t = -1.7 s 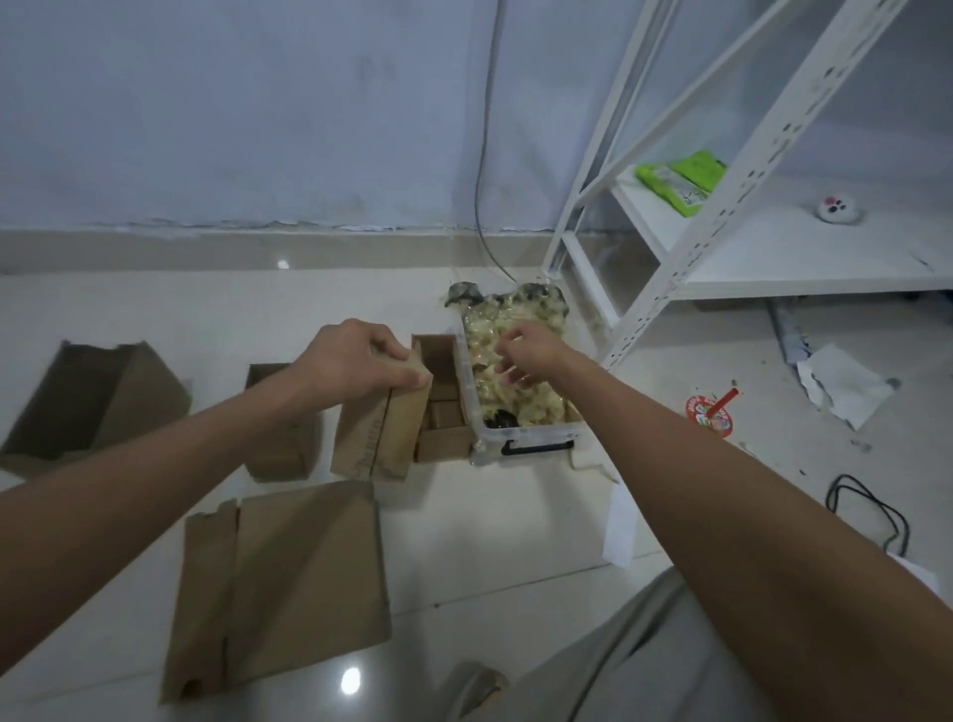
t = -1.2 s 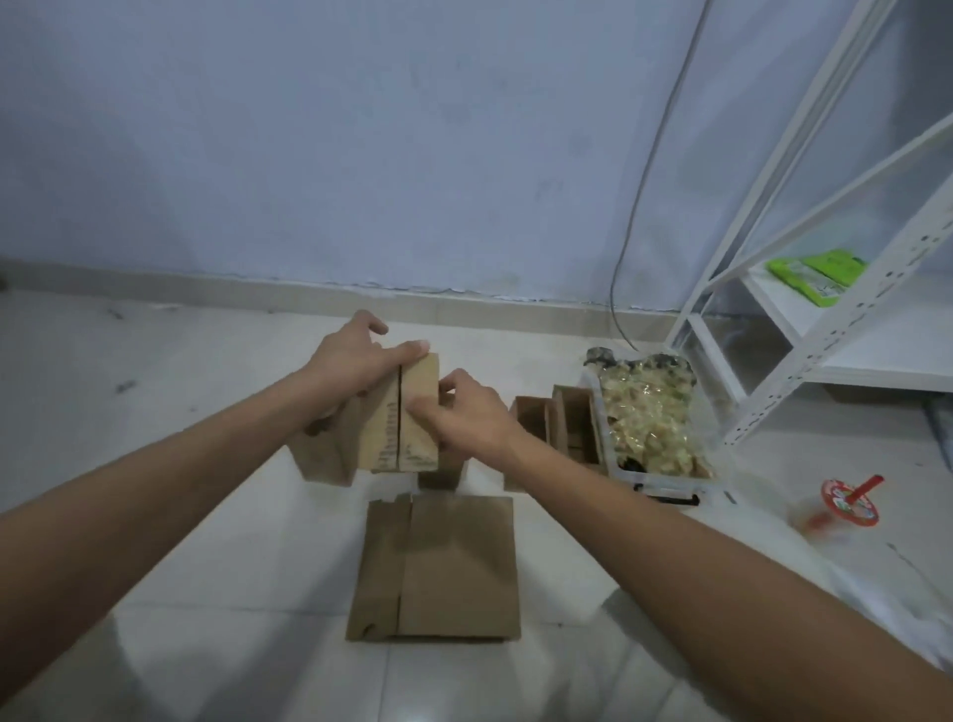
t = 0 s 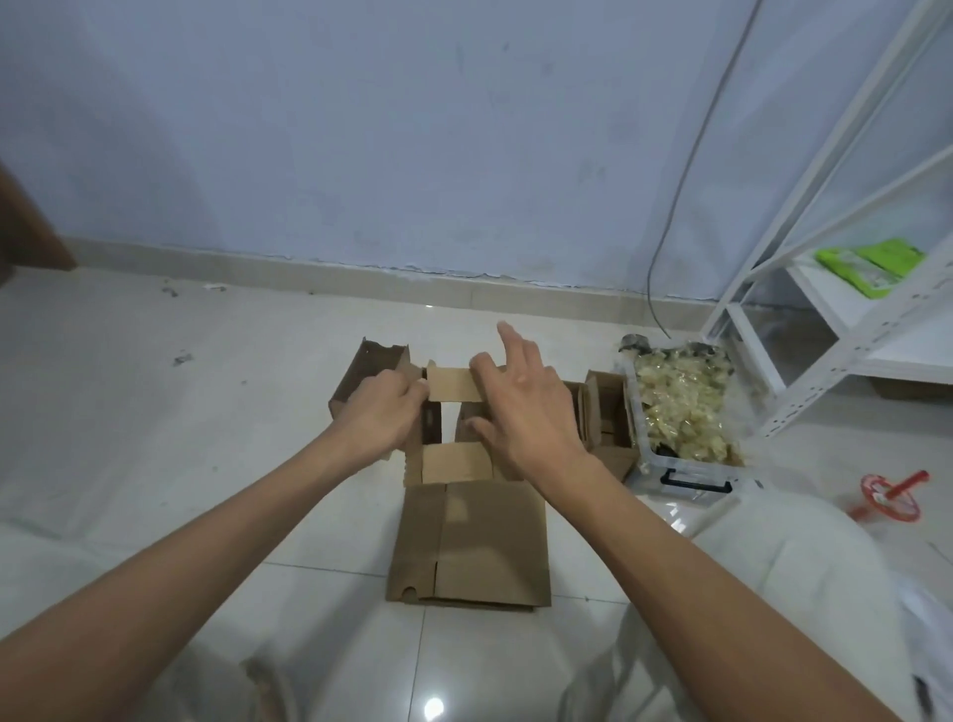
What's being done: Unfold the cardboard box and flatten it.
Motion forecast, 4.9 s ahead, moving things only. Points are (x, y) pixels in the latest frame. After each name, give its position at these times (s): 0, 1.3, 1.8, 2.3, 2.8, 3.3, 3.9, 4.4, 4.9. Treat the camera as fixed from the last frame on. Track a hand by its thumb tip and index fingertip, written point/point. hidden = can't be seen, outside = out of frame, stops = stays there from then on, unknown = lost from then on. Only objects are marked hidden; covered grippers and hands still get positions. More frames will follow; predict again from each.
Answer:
small cardboard box with printed markings: (454, 426) (481, 440) (456, 510) (481, 522) (475, 528) (475, 533) (477, 535) (468, 507) (463, 515)
small taped brown cardboard box: (469, 423) (469, 423) (469, 423) (469, 423) (469, 423) (469, 423) (469, 423) (469, 423) (484, 407)
left hand: (420, 377)/(405, 415) (458, 460)/(465, 434) (434, 485)/(420, 473) (460, 511)/(435, 512) (465, 517)/(428, 520) (462, 525)/(427, 527) (457, 526)/(422, 525) (446, 497)/(418, 488) (467, 498)/(416, 489)
right hand: (474, 418)/(487, 370) (524, 437)/(521, 445) (501, 518)/(501, 531) (518, 533)/(534, 552) (505, 543)/(533, 558) (506, 546)/(537, 550) (502, 543)/(533, 552) (511, 466)/(516, 462) (488, 428)/(493, 428)

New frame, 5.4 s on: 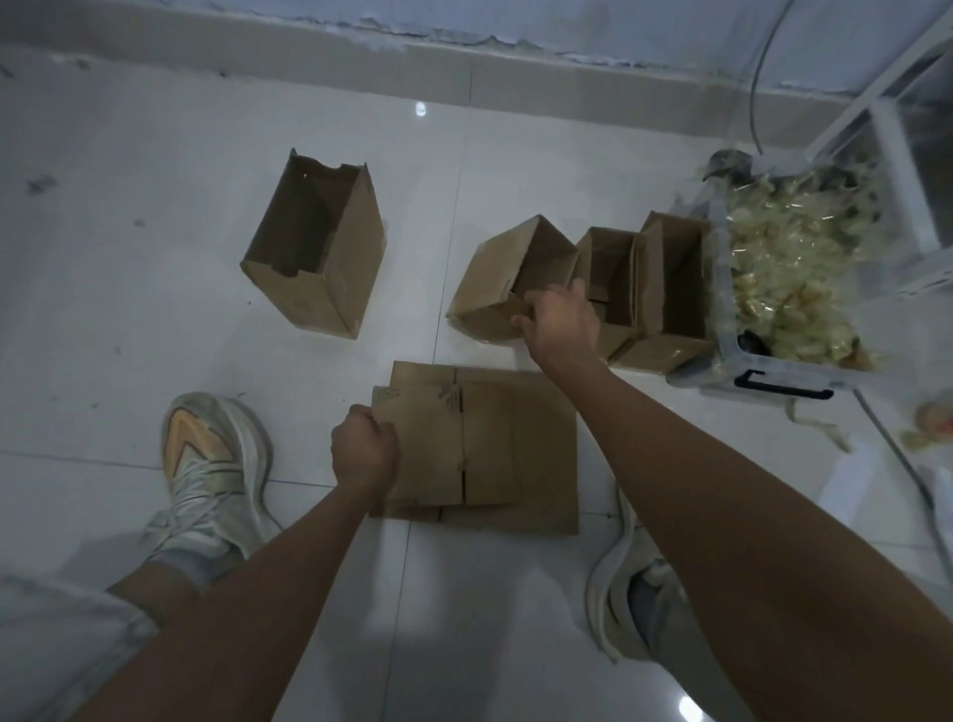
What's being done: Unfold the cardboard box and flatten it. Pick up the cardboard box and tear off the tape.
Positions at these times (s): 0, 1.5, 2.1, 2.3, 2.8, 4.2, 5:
small cardboard box with printed markings: (442, 445) (443, 455) (431, 574) stops
small taped brown cardboard box: (511, 278) (495, 295) (508, 272) (488, 299) (444, 569) outside (278, 565)
strip of clear packing tape: hidden hidden (402, 276) (332, 262) (475, 529) outside (446, 646)
left hand: (380, 426)/(375, 424) (487, 474)/(469, 433) (452, 373)/(353, 168) (403, 414)/(380, 150) (288, 678)/(298, 176) outside/(322, 495) (342, 702)/(265, 397)
right hand: (517, 311)/(528, 314) (517, 319)/(514, 329) (597, 254)/(583, 244) (645, 260)/(609, 266) outside/(687, 238) outside (443, 713)/(480, 564)

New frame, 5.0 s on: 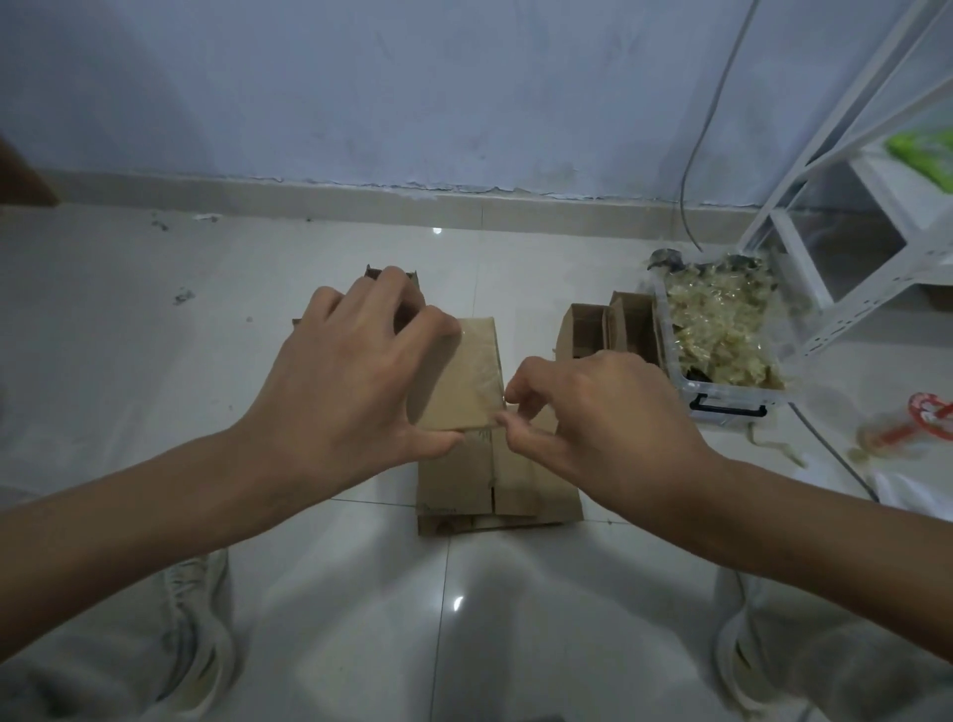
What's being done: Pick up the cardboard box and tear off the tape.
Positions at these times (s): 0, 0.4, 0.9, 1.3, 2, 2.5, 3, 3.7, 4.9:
small taped brown cardboard box: (444, 377) (459, 390) (461, 457) (482, 452) (487, 469) (477, 483) (485, 474) (478, 485) (494, 477)
strip of clear packing tape: (494, 406) (502, 405) (495, 455) (529, 442) (530, 457) (514, 464) (536, 452) (522, 455) (532, 433)
left hand: (458, 441)/(434, 335) (483, 444)/(444, 349) (497, 508)/(457, 431) (514, 500)/(465, 428) (513, 523)/(470, 443) (493, 540)/(458, 461) (510, 531)/(473, 439) (488, 554)/(467, 449) (511, 536)/(483, 449)
right hand: (496, 401)/(504, 395) (513, 414)/(545, 409) (495, 462)/(516, 467) (540, 432)/(547, 460) (536, 438)/(542, 462) (493, 470)/(533, 479) (535, 443)/(550, 471) (516, 454)/(520, 439) (535, 423)/(545, 440)

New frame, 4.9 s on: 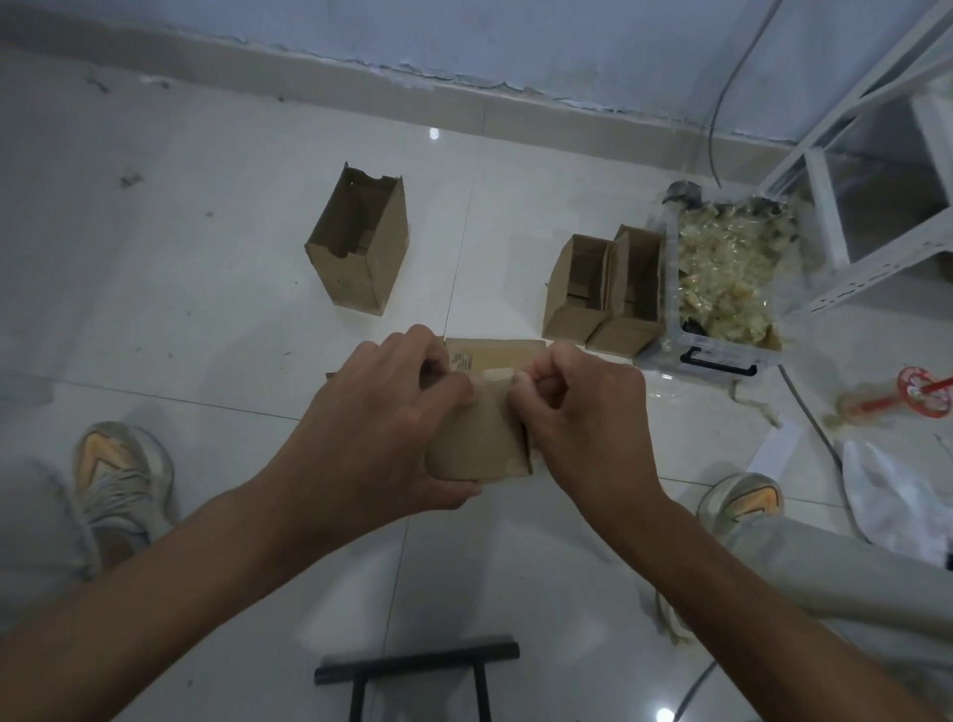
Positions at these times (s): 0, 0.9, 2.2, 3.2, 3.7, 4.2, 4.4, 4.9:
small taped brown cardboard box: (466, 427) (461, 438) (415, 443) (409, 407) (421, 422) (416, 414) (414, 409) (422, 413)
strip of clear packing tape: (514, 383) (509, 388) (480, 414) (485, 441) (506, 445) (521, 401) (525, 391) (528, 394)
left hand: (478, 493)/(456, 395) (487, 505)/(456, 396) (452, 466)/(422, 350) (434, 474)/(411, 347) (431, 493)/(436, 346) (418, 470)/(410, 316) (418, 466)/(407, 311) (416, 455)/(415, 311)
right hand: (518, 372)/(527, 392) (520, 369)/(523, 388) (474, 432)/(489, 418) (482, 421)/(491, 433) (507, 414)/(517, 441) (543, 350)/(515, 397) (552, 343)/(512, 396) (516, 376)/(512, 410)

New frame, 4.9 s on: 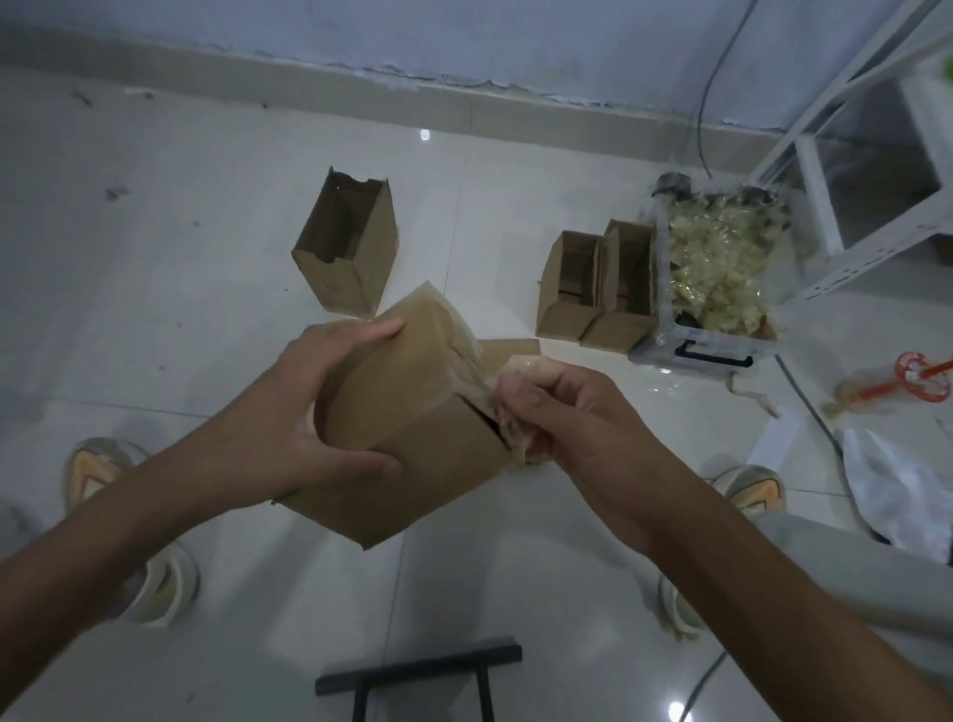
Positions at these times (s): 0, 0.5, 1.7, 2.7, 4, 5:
small taped brown cardboard box: (405, 420) (417, 400) (382, 434) (391, 405) (404, 536) (428, 463)
strip of clear packing tape: (512, 396) (483, 376) (466, 411) (454, 419) (449, 405) (455, 333)
left hand: (398, 463)/(396, 315) (439, 459)/(440, 299) (417, 457)/(422, 342) (422, 449)/(412, 346) (426, 402)/(451, 382) (467, 417)/(417, 347)
right hand: (500, 378)/(495, 413) (492, 343)/(478, 380) (446, 420)/(462, 429) (431, 426)/(448, 412) (467, 398)/(459, 402) (457, 373)/(476, 394)

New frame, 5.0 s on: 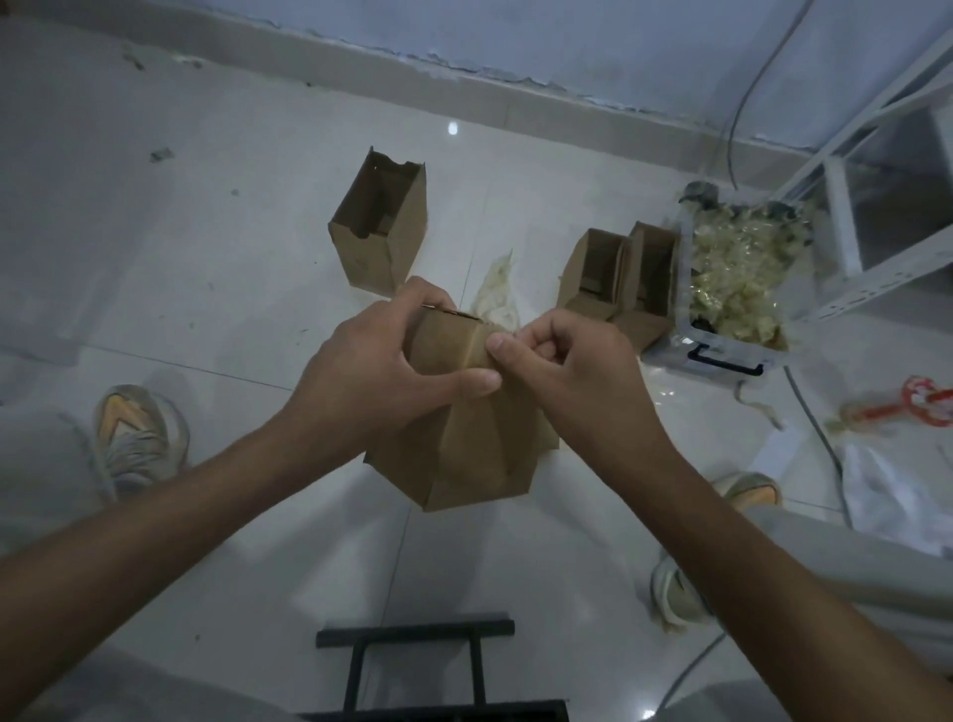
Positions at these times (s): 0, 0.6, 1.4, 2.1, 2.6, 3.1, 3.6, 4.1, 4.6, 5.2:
small taped brown cardboard box: (462, 415) (448, 417) (457, 382) (469, 362) (449, 355) (448, 353) (449, 348) (453, 361) (454, 375) (463, 383)
strip of clear packing tape: (496, 301) (513, 331) (526, 319) (533, 353) (517, 336) (525, 342) (511, 338) (502, 345) (500, 359) (511, 378)
left hand: (505, 374)/(459, 312) (464, 404)/(476, 325) (466, 420)/(485, 315) (460, 417)/(476, 320) (448, 407)/(459, 304) (446, 411)/(465, 307) (451, 406)/(467, 308) (456, 401)/(466, 308) (502, 425)/(472, 344) (497, 435)/(466, 355)
right hand: (494, 338)/(509, 360) (544, 337)/(561, 358) (552, 327)/(553, 311) (568, 363)/(533, 342) (567, 343)/(522, 349) (537, 338)/(549, 345) (518, 333)/(515, 345) (516, 352)/(507, 357) (501, 372)/(510, 384) (513, 367)/(509, 393)

